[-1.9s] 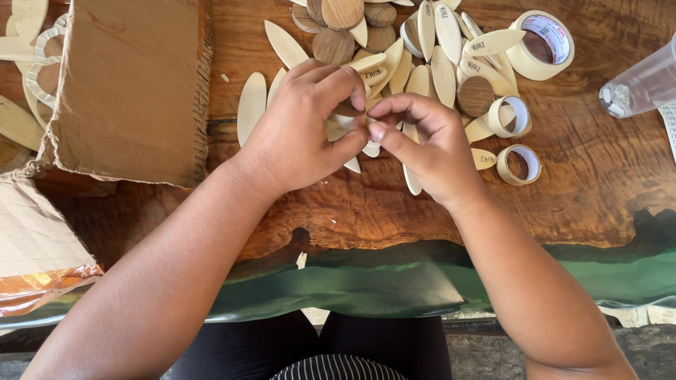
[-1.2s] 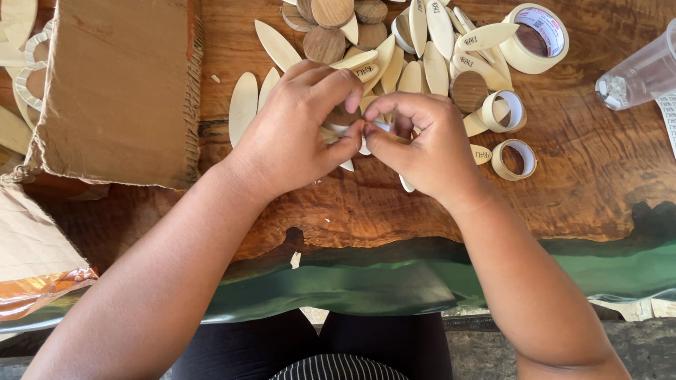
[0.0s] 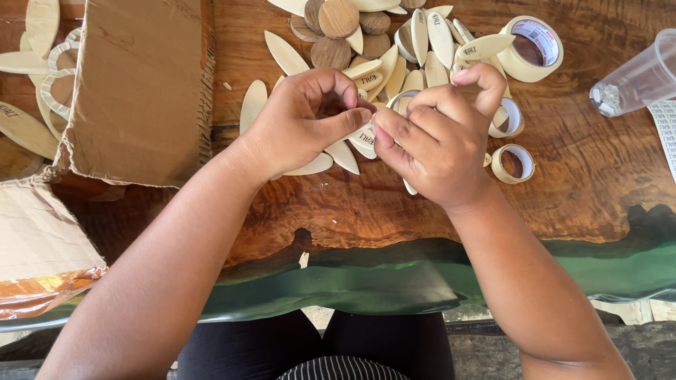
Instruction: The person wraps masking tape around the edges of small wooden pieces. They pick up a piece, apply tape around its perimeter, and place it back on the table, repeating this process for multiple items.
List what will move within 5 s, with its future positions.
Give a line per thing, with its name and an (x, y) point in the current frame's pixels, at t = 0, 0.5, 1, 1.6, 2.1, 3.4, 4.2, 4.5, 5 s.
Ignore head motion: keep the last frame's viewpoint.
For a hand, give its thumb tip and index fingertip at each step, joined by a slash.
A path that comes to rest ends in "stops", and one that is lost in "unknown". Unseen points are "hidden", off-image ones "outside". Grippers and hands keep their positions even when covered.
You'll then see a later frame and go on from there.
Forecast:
round wooden disc with taped rim: (336, 107) (335, 91) (347, 94) (371, 113) (352, 80) (385, 74) (388, 74) (384, 79) (378, 95)
small masking tape roll: (404, 103) (450, 93) (392, 129) (386, 130) (378, 132) stops
left hand: (369, 114)/(353, 114) (342, 81)/(348, 55) (344, 91)/(340, 57) (368, 140)/(352, 59) (347, 79)/(343, 38) (350, 77)/(369, 46) (374, 105)/(366, 46) (377, 116)/(365, 46) (377, 130)/(370, 67)
right hand: (384, 108)/(384, 123) (426, 82)/(431, 77) (362, 134)/(365, 117) (368, 140)/(382, 94) (390, 110)/(382, 103) (385, 109)/(418, 43) (390, 109)/(406, 50) (388, 114)/(400, 52) (387, 120)/(385, 68)

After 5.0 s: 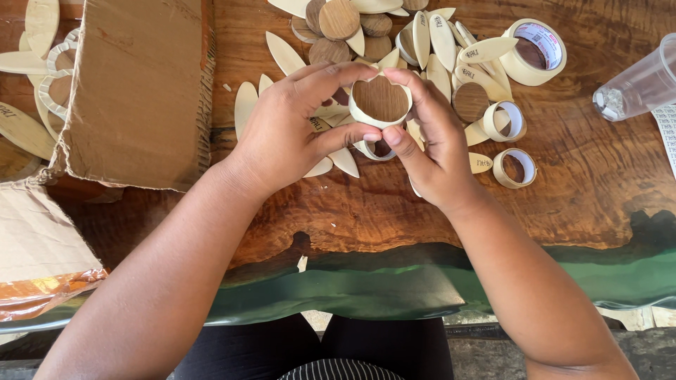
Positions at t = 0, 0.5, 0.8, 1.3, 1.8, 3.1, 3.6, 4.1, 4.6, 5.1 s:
round wooden disc with taped rim: (380, 101) (385, 111) (395, 125) (395, 151) (399, 153) (375, 85) (380, 88) (384, 99) stops
left hand: (379, 136)/(372, 73) (383, 145)/(377, 86) (386, 176)/(390, 99) (380, 132)/(386, 118) (357, 137)/(386, 126) (369, 110)/(383, 51) (378, 127)/(380, 43) (392, 134)/(384, 61) (387, 131)/(376, 57) (387, 128)/(378, 60)
right hand: (389, 127)/(387, 73) (372, 154)/(396, 86) (395, 118)/(400, 103) (395, 125)/(401, 121) (391, 133)/(413, 119) (403, 111)/(385, 81) (414, 102)/(397, 108) (411, 107)/(412, 115) (414, 96)/(386, 98) (405, 109)/(405, 113)

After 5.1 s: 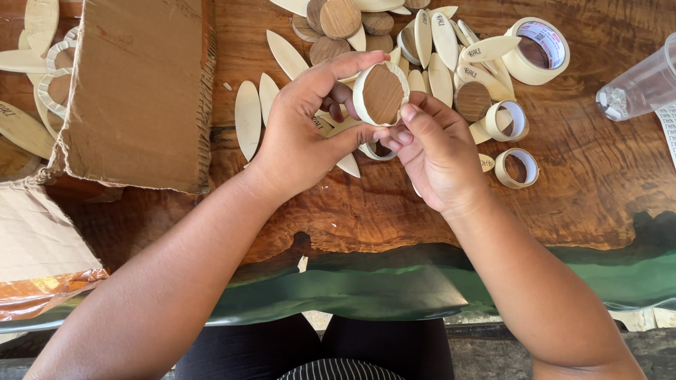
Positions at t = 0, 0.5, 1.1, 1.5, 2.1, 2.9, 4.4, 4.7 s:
left hand: (387, 129)/(378, 60) (384, 125)/(377, 60) (389, 123)/(373, 54) (390, 126)/(371, 58) (389, 121)/(369, 56) (390, 126)/(372, 64) (397, 146)/(377, 73) (398, 136)/(365, 72)
right hand: (405, 109)/(406, 113) (401, 113)/(407, 120) (400, 114)/(400, 119) (399, 114)/(399, 116) (402, 108)/(395, 112) (393, 121)/(397, 116) (415, 110)/(410, 95) (415, 106)/(401, 88)

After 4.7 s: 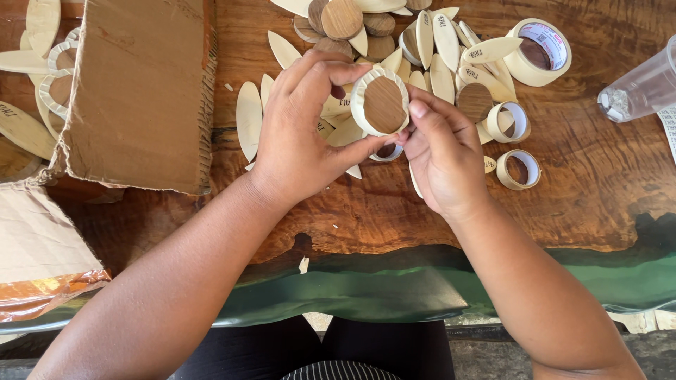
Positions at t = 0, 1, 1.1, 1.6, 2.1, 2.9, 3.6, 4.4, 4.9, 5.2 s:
round wooden disc with taped rim: (380, 102) (378, 106) (376, 102) (378, 106) (375, 107) (371, 106) (378, 101) (376, 113) (369, 108) (364, 109)
left hand: (400, 136)/(368, 72) (382, 130)/(370, 76) (386, 124)/(366, 70) (381, 136)/(363, 80) (380, 135)/(358, 83) (385, 126)/(344, 91) (398, 136)/(370, 72) (384, 133)/(364, 92) (385, 133)/(349, 94) (388, 132)/(334, 98)
right hand: (416, 107)/(403, 88) (406, 117)/(403, 95) (408, 112)/(402, 92) (409, 110)/(402, 95) (402, 118)/(398, 93) (401, 112)/(395, 84) (412, 110)/(403, 80) (403, 114)/(398, 93) (398, 112)/(392, 82) (396, 112)/(385, 79)

